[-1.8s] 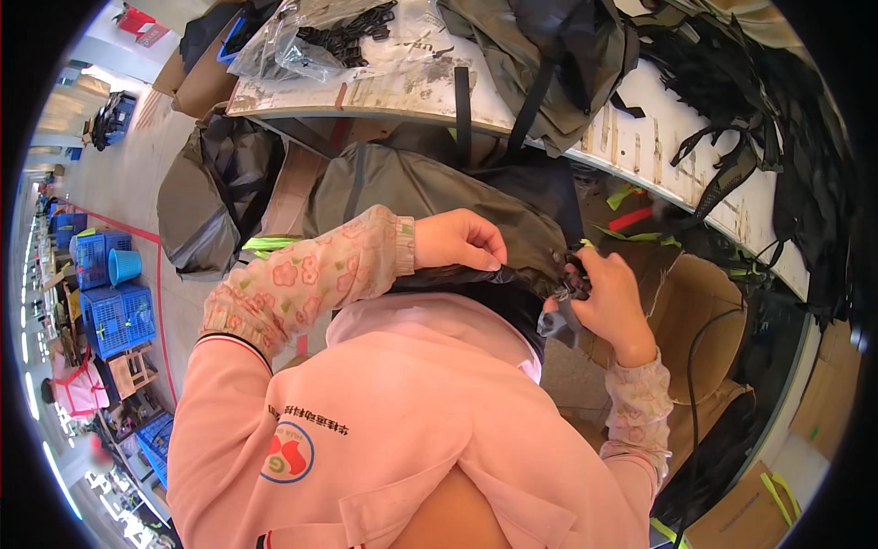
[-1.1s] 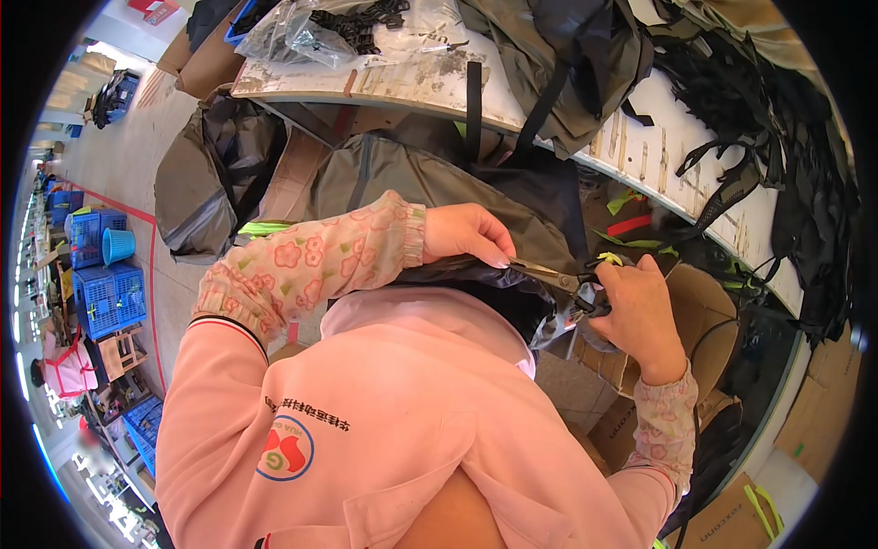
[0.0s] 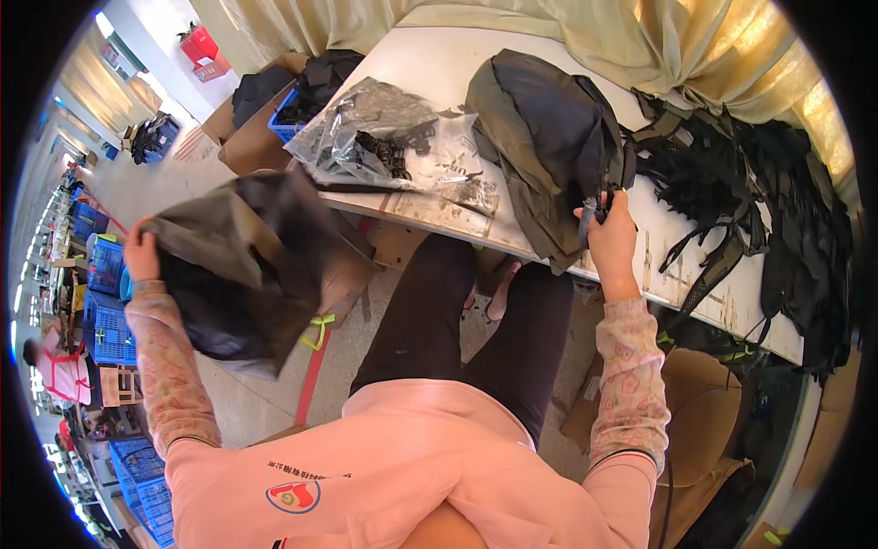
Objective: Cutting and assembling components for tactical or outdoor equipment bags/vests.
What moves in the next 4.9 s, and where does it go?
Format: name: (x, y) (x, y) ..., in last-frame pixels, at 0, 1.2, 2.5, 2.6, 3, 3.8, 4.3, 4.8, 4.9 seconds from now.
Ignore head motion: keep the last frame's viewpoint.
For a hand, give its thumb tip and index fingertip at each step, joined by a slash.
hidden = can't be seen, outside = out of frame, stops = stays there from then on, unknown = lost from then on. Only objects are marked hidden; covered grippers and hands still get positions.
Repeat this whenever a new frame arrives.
black-handled scissors: (598, 206) (718, 404) (531, 354) (533, 354) (574, 345) (584, 337) (564, 326) (462, 325) (466, 325)
olive and black fabric bag: (247, 268) (253, 248) stops
olive and black fabric bag: (546, 144) (562, 254) (462, 333) (464, 333) (466, 338) (452, 338) (437, 335) (414, 342) (412, 342)
left hand: (147, 235)/(150, 218) (451, 150)/(452, 136) (367, 294)/(363, 262) (370, 300)/(373, 273) (383, 294)/(390, 272) (385, 343)/(389, 329) (392, 319)/(385, 306) (400, 324)/(387, 309) (400, 324)/(387, 309)
right hand: (583, 211)/(608, 201) (677, 418)/(694, 401) (537, 374)/(539, 350) (539, 371)/(542, 349) (558, 363)/(564, 355) (573, 360)/(578, 352) (547, 340)/(568, 329) (471, 360)/(494, 328) (473, 360)/(497, 326)

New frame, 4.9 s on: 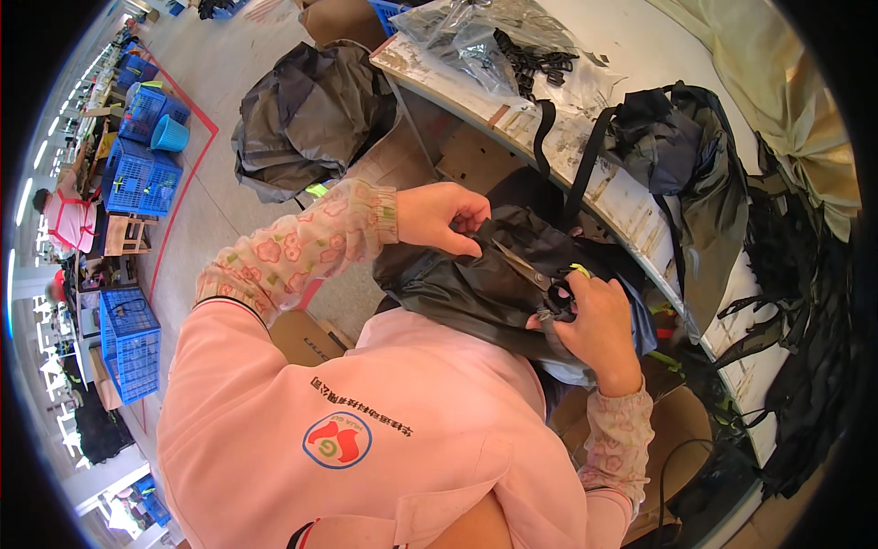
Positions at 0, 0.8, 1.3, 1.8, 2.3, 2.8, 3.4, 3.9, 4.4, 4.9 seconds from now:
black-handled scissors: (543, 283) (536, 291) (537, 287) (595, 321) (591, 370) (582, 373) (643, 352) (609, 353) (688, 315) (698, 312)
olive and black fabric bag: (494, 285) (498, 290) (498, 289) (496, 284) (521, 262) (531, 265) (589, 300) (585, 292) (285, 80) (314, 106)
left hand: (476, 255)/(466, 232) (479, 262)/(482, 242) (479, 263)/(484, 242) (502, 223)/(523, 189) (496, 134)/(494, 117) (439, 282)/(445, 262) (576, 302)/(574, 310) (569, 274)/(577, 282) (186, 48)/(190, 40) (340, 175)/(331, 156)
right hand: (537, 322)/(575, 297) (537, 323)/(568, 303) (538, 321)/(572, 300) (587, 337)/(605, 325) (585, 382)/(594, 358) (576, 390)/(585, 368) (629, 347)/(641, 346) (590, 352)/(613, 346) (676, 311)/(702, 307) (694, 313)/(714, 306)

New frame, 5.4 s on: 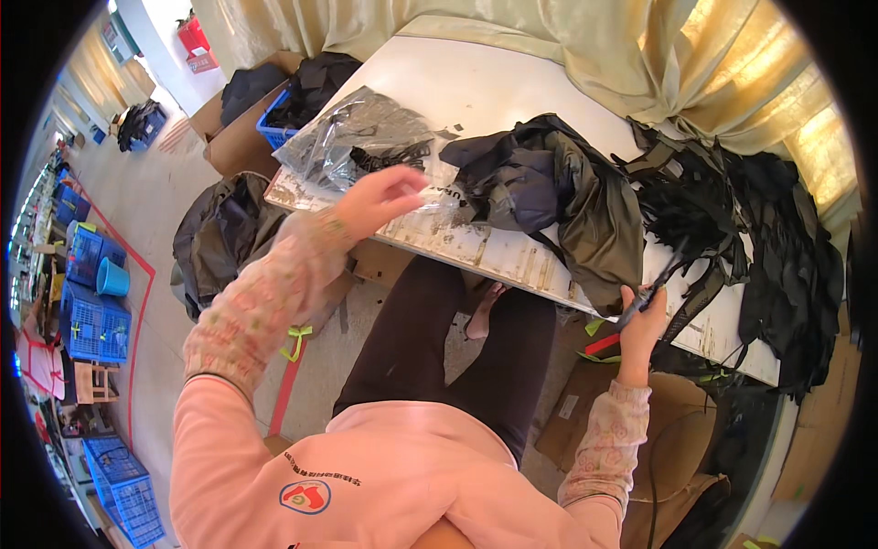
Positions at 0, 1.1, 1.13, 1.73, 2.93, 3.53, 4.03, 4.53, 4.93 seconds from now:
black-handled scissors: (648, 292) (662, 431) (652, 428) (570, 388) (557, 337) (465, 325) (464, 328) (526, 341) (549, 416)
olive and black fabric bag: (597, 220) (533, 305) (515, 310) (451, 366) (454, 372) (426, 381) (427, 381) (432, 367) (467, 346)
left hand: (422, 204)/(424, 190) (326, 276)/(355, 271) (325, 317)/(344, 311) (406, 307)/(402, 291) (385, 313)/(387, 296) (409, 335)/(408, 317) (413, 339)/(413, 324) (408, 305)/(407, 286) (377, 290)/(376, 263)
right hand: (628, 293)/(644, 295) (634, 429)/(655, 424) (621, 434)/(642, 428) (557, 386)/(568, 372) (547, 353)/(563, 338) (481, 351)/(500, 321) (476, 358)/(497, 326) (516, 359)/(535, 339) (539, 431)/(546, 415)

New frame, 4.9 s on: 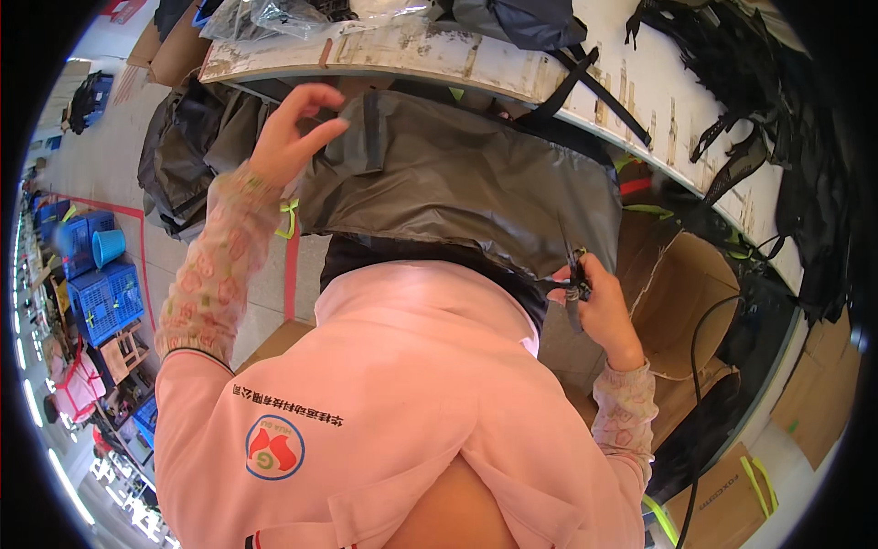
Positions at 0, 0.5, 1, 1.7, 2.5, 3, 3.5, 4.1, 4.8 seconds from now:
black-handled scissors: (575, 274) (565, 281) (592, 257) (470, 181) (602, 115) (547, 28) (648, 81) (821, 243) (681, 199)
olive and black fabric bag: (466, 185) (460, 184) (468, 200) (425, 218) (316, 143) (154, 147) stops
olive and black fabric bag: (519, 21) (519, 21) (519, 21) (519, 21) (519, 21) outside (499, 8) (542, 115) (395, 145)
left hand: (338, 132)/(332, 101) (321, 236)/(321, 217) (342, 218)/(361, 192) (379, 209)/(406, 176) (83, 207)/(82, 183) (249, 210)/(246, 182) (435, 37)/outside (359, 38)/(389, 33) (217, 150)/(227, 141)
right hand: (564, 293)/(572, 274) (554, 290)/(560, 276) (575, 265)/(594, 248) (493, 230)/(525, 170) (574, 135)/(604, 123) (540, 35)/outside (597, 90)/(623, 72) (784, 187)/(801, 194) (639, 191)/(660, 190)

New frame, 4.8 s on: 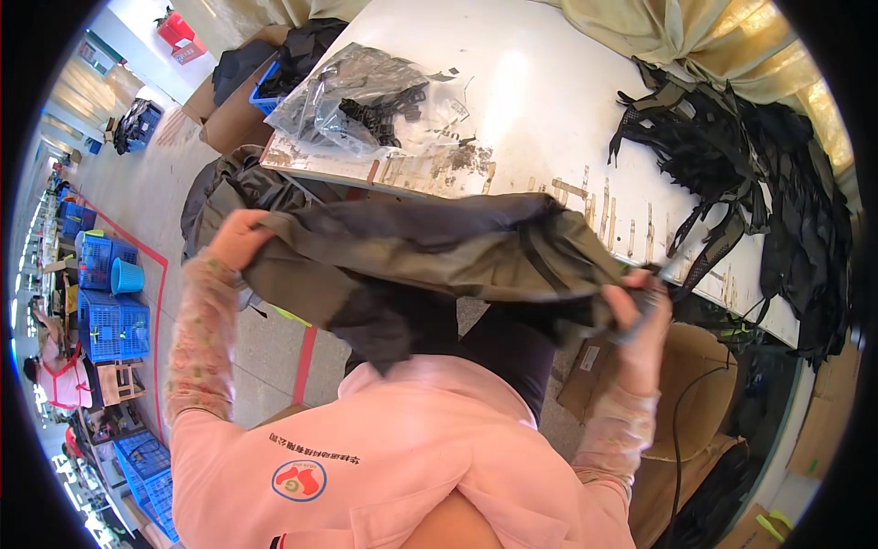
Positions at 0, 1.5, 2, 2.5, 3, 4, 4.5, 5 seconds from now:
black-handled scissors: (650, 292) (620, 311) (549, 299) (602, 295) (607, 279) (509, 271) (536, 278) (558, 365)
olive and black fabric bag: (432, 261) (488, 316) (468, 314) (443, 303) (441, 306) (429, 303) (433, 305) (446, 280)
left hand: (276, 231)/(285, 226) (440, 305)/(436, 296) (451, 299)/(447, 288) (398, 286)/(400, 273) (403, 254)/(404, 248) (443, 269)/(444, 263) (432, 263)/(431, 256) (397, 328)/(405, 306)
right hand: (616, 292)/(633, 288) (586, 326)/(601, 321) (549, 319)/(562, 306) (581, 318)/(593, 308) (588, 298)/(599, 289) (517, 304)/(538, 274) (530, 306)/(556, 284) (550, 375)/(561, 354)

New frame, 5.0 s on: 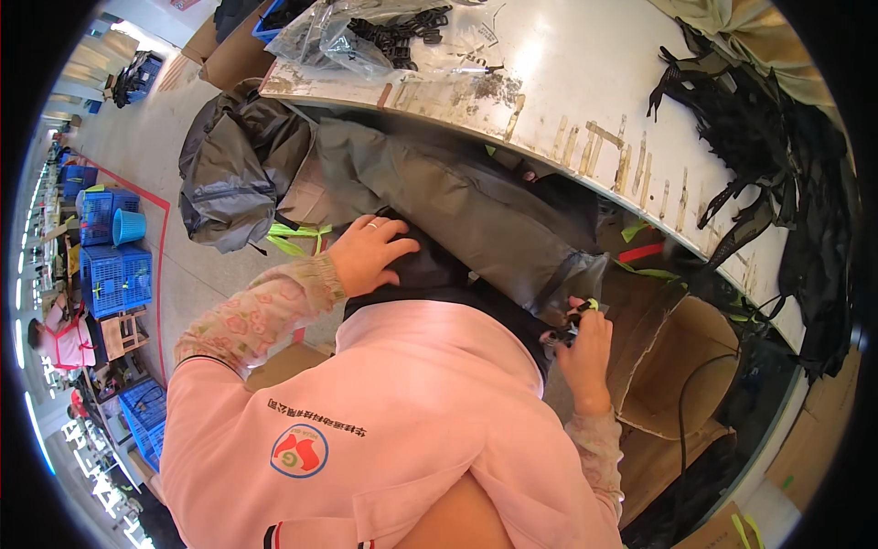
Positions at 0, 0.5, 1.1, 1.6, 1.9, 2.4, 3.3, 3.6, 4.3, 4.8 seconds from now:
black-handled scissors: (573, 324) (710, 318) (599, 307) (616, 308) (612, 321) (616, 329) (620, 312) (595, 309) (596, 318) (566, 272)
olive and black fabric bag: (460, 220) (487, 274) (492, 242) (497, 238) (501, 238) (504, 242) (481, 239) (458, 251) (446, 233) (212, 184)
left hand: (402, 271)/(412, 247) (295, 235)/(299, 231) (543, 305)/(558, 301) (564, 301)/(572, 288) (568, 300)/(569, 291) (568, 301)/(569, 293) (557, 289)/(566, 275) (391, 210)/(394, 200) (312, 190)/(311, 182) (131, 226)/(128, 220)
right hand: (563, 334)/(577, 313) (662, 324)/(680, 314) (589, 322)/(606, 299) (581, 316)/(595, 309) (588, 331)/(614, 314) (615, 355)/(640, 338) (592, 337)/(611, 325) (580, 325)/(595, 313) (576, 325)/(590, 314) (551, 278)/(556, 257)

